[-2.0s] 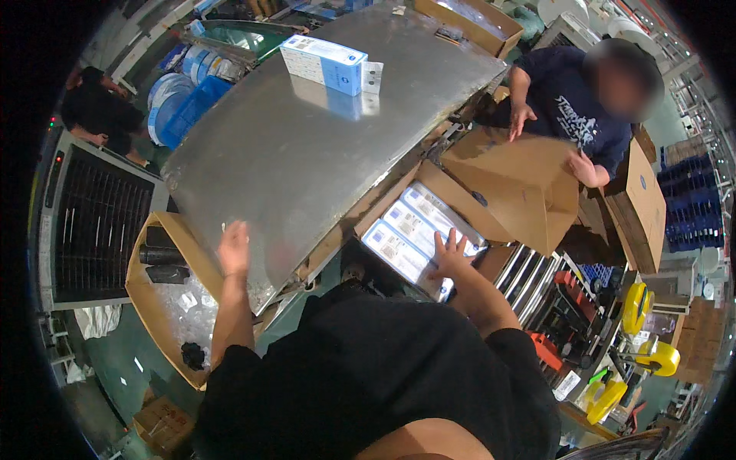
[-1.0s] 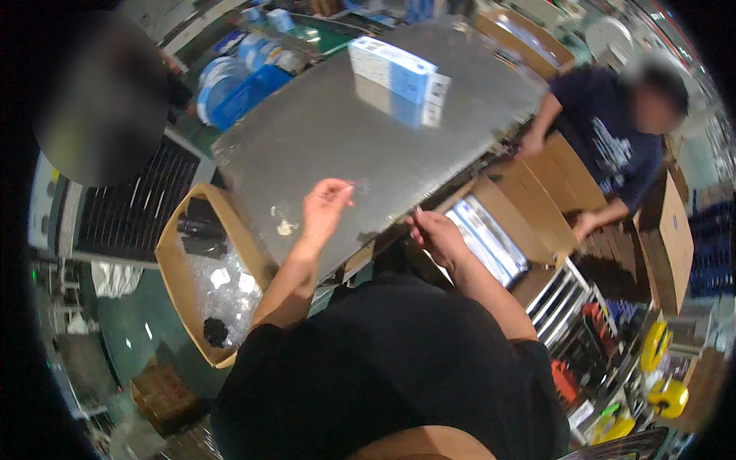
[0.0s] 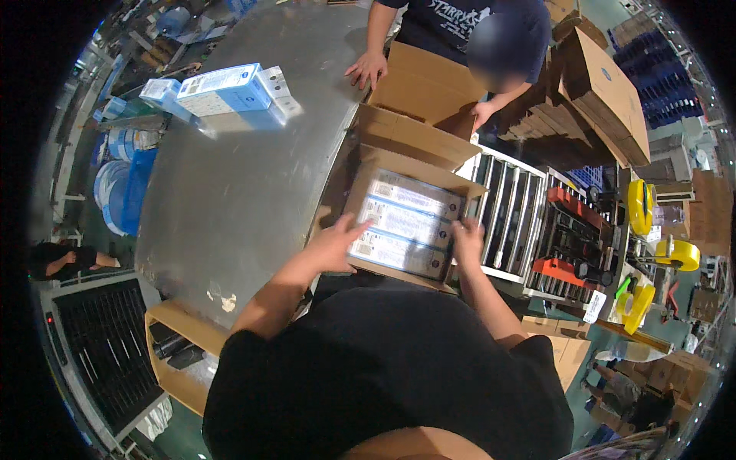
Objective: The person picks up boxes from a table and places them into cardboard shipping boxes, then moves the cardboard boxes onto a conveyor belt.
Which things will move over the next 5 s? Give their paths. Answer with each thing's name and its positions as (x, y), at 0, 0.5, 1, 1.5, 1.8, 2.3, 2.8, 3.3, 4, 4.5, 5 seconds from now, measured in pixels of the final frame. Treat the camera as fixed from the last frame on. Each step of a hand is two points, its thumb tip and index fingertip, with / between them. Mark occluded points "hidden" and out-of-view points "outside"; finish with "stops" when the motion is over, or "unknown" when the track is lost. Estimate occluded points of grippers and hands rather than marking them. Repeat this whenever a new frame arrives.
brown cardboard shipping box: (407, 221) (403, 222) (509, 213) (578, 225) (591, 235) (595, 249) (595, 249) hidden hidden hidden hidden
brown cardboard shipping box: (561, 354) (561, 354) (561, 354) (561, 354) (561, 354) (547, 383) (557, 413) (519, 324) (474, 284) (502, 265) (491, 274)
left hand: (352, 271)/(370, 221) (358, 235)/(345, 205) (471, 255)/(456, 209) (540, 248)/(537, 207) (550, 250)/(563, 221) (422, 262)/(421, 246) (394, 232)/(394, 217) (423, 166)/(410, 148) (347, 176)/(313, 157) (395, 294)/(398, 251) (434, 272)/(446, 240)
right hand: (452, 223)/(462, 218) (410, 263)/(421, 237) (489, 230)/(504, 209) (552, 238)/(566, 231) (518, 315)/(543, 312) (504, 355)/(507, 349) (563, 430)/(563, 431) (604, 385)/(604, 401) (485, 286)/(494, 278) (472, 285)/(483, 281) (510, 263)/(516, 243)

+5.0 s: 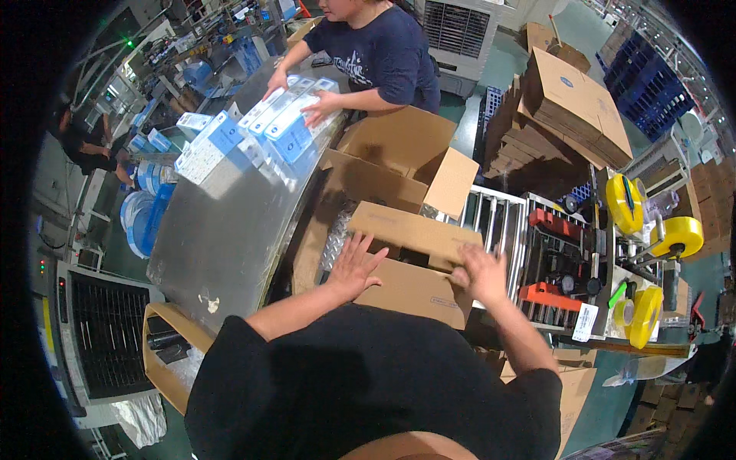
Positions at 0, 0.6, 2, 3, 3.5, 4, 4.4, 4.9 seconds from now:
brown cardboard shipping box: (408, 264) (385, 234) (339, 216) (356, 205) (352, 214) (353, 211) stops
left hand: (379, 282)/(382, 246) (309, 207)/(310, 206) (315, 223)/(311, 225) (315, 223)/(319, 223) stops
right hand: (461, 272)/(466, 252) (451, 286)/(452, 280) (363, 269)/(361, 258) (378, 260)/(384, 254) stops

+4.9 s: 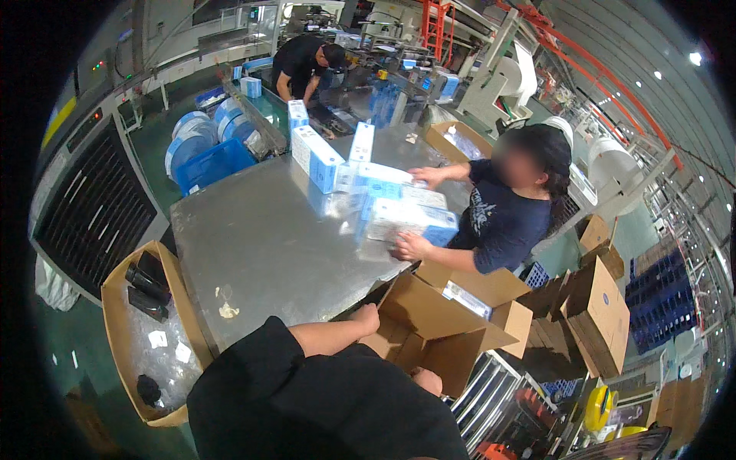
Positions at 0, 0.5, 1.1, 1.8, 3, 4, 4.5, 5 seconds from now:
brown cardboard shipping box: (425, 333) (411, 338) (407, 336) (419, 335) (419, 335) (419, 335) (419, 335) (420, 342)
blue and white product box: (316, 158) (316, 158) (334, 178) (362, 214) (318, 258) (422, 339) (417, 348) (417, 348)
blue and white product box: (298, 115) (298, 115) (298, 115) (321, 154) (288, 251) (401, 351) (396, 355) (396, 355)
blue and white product box: (251, 87) (251, 87) (251, 87) (251, 87) (253, 228) (381, 358) stops
left hand: (374, 316)/(371, 314) (346, 280)/(335, 272) (372, 245)/(376, 232) (367, 200)/(369, 191) (261, 261)/(268, 265) (304, 316)/(305, 298) (157, 345)/(150, 343) (259, 253)/(254, 243)
right hand: (408, 377)/(412, 374) (384, 365)/(384, 363) (370, 336)/(376, 337) (373, 277)/(387, 262) (321, 287)/(328, 282) (416, 351)/(427, 346) (388, 378)/(393, 358) (366, 350)/(368, 344)

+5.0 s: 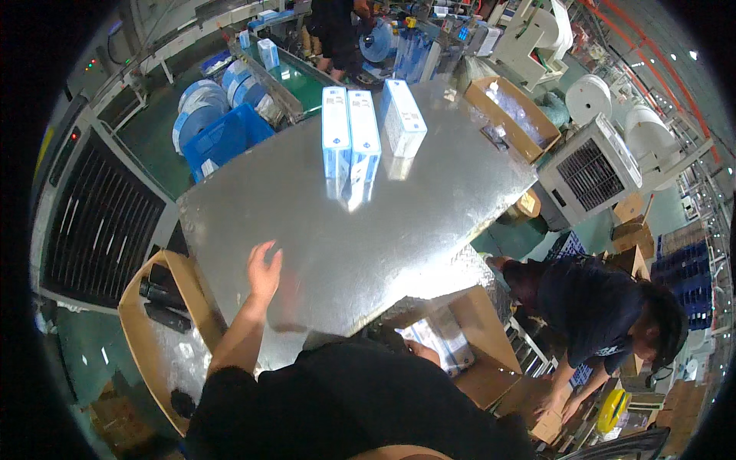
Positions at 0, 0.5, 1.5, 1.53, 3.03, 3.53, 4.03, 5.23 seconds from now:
brown cardboard shipping box: (460, 345) (465, 346) (449, 340) (449, 340) (449, 340) (449, 352) (451, 353) (459, 367)
blue and white product box: (363, 133) (366, 128) (428, 202) (427, 205) (462, 338) stops
blue and white product box: (335, 131) (330, 121) (388, 188) (389, 190) (439, 352) stops
blue and white product box: (268, 53) (268, 53) (353, 142) (359, 156) (416, 364) (417, 370) stops
left hand: (279, 254)/(272, 243) (364, 140)/(342, 116) (384, 189)/(380, 180) (382, 204)/(378, 194) (272, 325)/(270, 316) (226, 372)/(222, 368) (230, 385)/(223, 383) (405, 362)/(405, 358)
right hand: (403, 352)/(405, 342) (444, 337)/(447, 333) (398, 224)/(410, 207) (398, 231)/(411, 214) (443, 391)/(455, 351) (413, 385)/(414, 377) (415, 388)/(419, 377) (422, 361)/(419, 360)

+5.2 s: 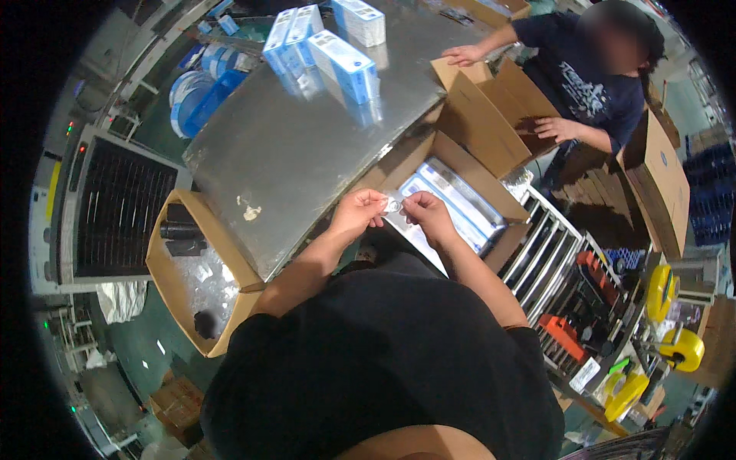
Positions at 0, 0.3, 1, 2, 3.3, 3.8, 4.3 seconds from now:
brown cardboard shipping box: (451, 205) (451, 205) (451, 205) (451, 205) (528, 251) (579, 281) (588, 291)
brown cardboard shipping box: hidden hidden hidden hidden (519, 431) (519, 431) (503, 435)
small clear plastic piece: (393, 205) (406, 216) (400, 224) hidden hidden hidden hidden
left hand: (384, 203)/(384, 200) (399, 210)/(400, 201) (379, 212)/(384, 216) (285, 209)/(275, 196) (483, 279)/(488, 237) (555, 291)/(567, 257) (533, 302)/(542, 289)
right hand: (403, 200)/(402, 202) (419, 213)/(416, 215) (419, 215)/(418, 219) (460, 215)/(464, 217) (513, 261)/(532, 248) (560, 300)/(577, 299) (462, 388)/(482, 387)

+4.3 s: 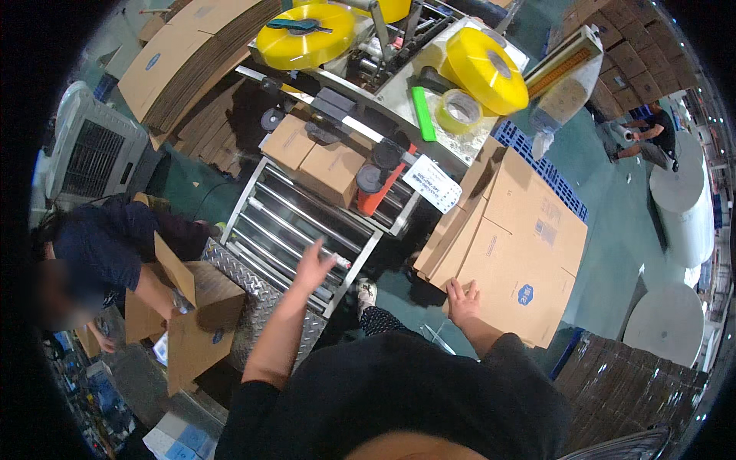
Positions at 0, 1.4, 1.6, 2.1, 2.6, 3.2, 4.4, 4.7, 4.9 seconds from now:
brown cardboard shipping box: (520, 247) (262, 433) (263, 434) (243, 411) (277, 394) (254, 415) (245, 360) (228, 389) (245, 382)
left hand: (333, 258)/(318, 239) (212, 442)/(200, 449) (226, 436)/(211, 443) (248, 451)/(227, 448) (284, 403)/(259, 398) (234, 414)/(226, 414) (227, 406)/(229, 389) (224, 407)/(230, 394) (233, 397)/(222, 403)
right hand: (449, 312)/(450, 284) (311, 378)/(321, 366) (286, 379)/(267, 373) (291, 422)/(292, 410) (274, 354)/(253, 345) (305, 308)/(306, 294) (295, 312)/(286, 293) (288, 399)/(263, 391) (294, 371)/(292, 365)

